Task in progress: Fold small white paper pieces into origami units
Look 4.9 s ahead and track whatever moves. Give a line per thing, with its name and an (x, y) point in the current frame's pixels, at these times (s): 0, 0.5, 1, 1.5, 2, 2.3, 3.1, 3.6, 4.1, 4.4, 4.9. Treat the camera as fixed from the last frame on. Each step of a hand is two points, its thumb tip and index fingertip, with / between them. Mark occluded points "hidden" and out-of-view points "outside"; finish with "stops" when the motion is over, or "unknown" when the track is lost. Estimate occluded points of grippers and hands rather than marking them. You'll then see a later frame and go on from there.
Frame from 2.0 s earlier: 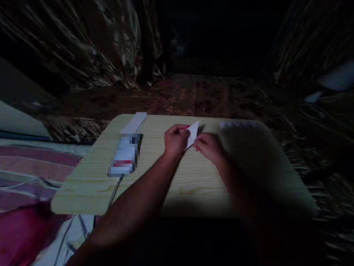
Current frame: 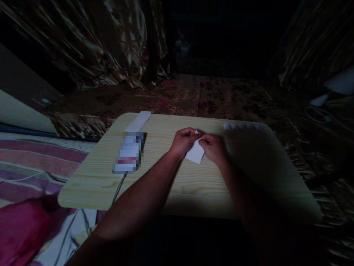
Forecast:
white folded origami paper: (195, 151) (195, 152) (195, 153) (197, 153) (194, 153) (192, 152) (198, 139) (200, 140) (197, 143) stops
left hand: (201, 136)/(200, 135) (199, 135)/(199, 135) (200, 135)/(198, 135) (202, 136)/(200, 135) (198, 133)/(195, 129) (197, 133)/(194, 129) (200, 136)/(198, 131) (200, 137)/(200, 132) stops
right hand: (200, 141)/(200, 145) (201, 143)/(200, 146) (200, 143)/(201, 147) (201, 141)/(201, 146) (196, 141)/(200, 147) (194, 141)/(201, 147) (203, 132)/(206, 140) (205, 135)/(206, 136) (206, 136)/(202, 135) (208, 138)/(203, 137) (205, 136)/(206, 134)

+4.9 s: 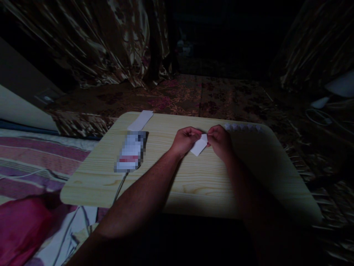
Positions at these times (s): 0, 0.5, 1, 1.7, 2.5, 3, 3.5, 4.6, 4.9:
white folded origami paper: (200, 144) (199, 141) (203, 147) (206, 150) (206, 150) (204, 144) stops
left hand: (203, 136)/(201, 134) (200, 133)/(198, 130) (204, 138)/(202, 136) (204, 140)/(201, 144) (204, 139)/(200, 141) (202, 135)/(198, 135) stops

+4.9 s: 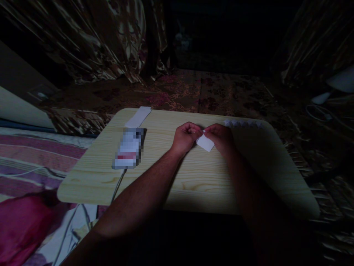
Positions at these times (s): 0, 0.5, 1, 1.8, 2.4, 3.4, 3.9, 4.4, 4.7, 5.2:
left hand: (204, 132)/(200, 131) (204, 133)/(200, 132) (205, 136)/(202, 134) (203, 133)/(200, 132) (204, 134)/(200, 132) (204, 131)/(200, 132) (202, 130)/(199, 133) (202, 130)/(199, 134) (204, 131)/(199, 136) (203, 133)/(197, 139)

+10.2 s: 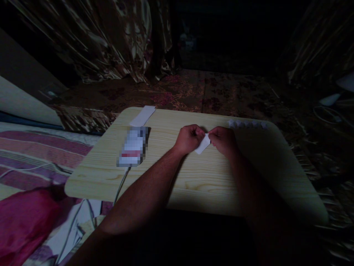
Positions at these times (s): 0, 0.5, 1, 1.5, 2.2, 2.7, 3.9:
white folded origami paper: (203, 144) (204, 143) (205, 143) (205, 145) (207, 142) (207, 141) (208, 133)
right hand: (210, 135)/(208, 136) (210, 134)/(209, 134) (210, 135)/(208, 136) (209, 136)/(207, 136) (210, 134)/(209, 135) (212, 134)/(208, 133) (210, 132)/(210, 128)

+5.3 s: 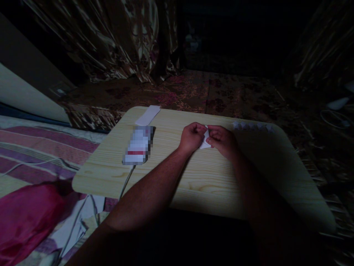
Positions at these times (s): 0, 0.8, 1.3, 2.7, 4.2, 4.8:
white folded origami paper: (206, 140) (208, 139) (212, 132) stops
left hand: (207, 129)/(205, 130) (212, 132)/(209, 133) (214, 135)/(210, 125) (209, 131)/(208, 127) stops
right hand: (207, 140)/(207, 128) (208, 136)/(209, 128) (213, 133)/(213, 126) (210, 135)/(210, 131) (211, 132)/(210, 132) (213, 131)/(213, 135)

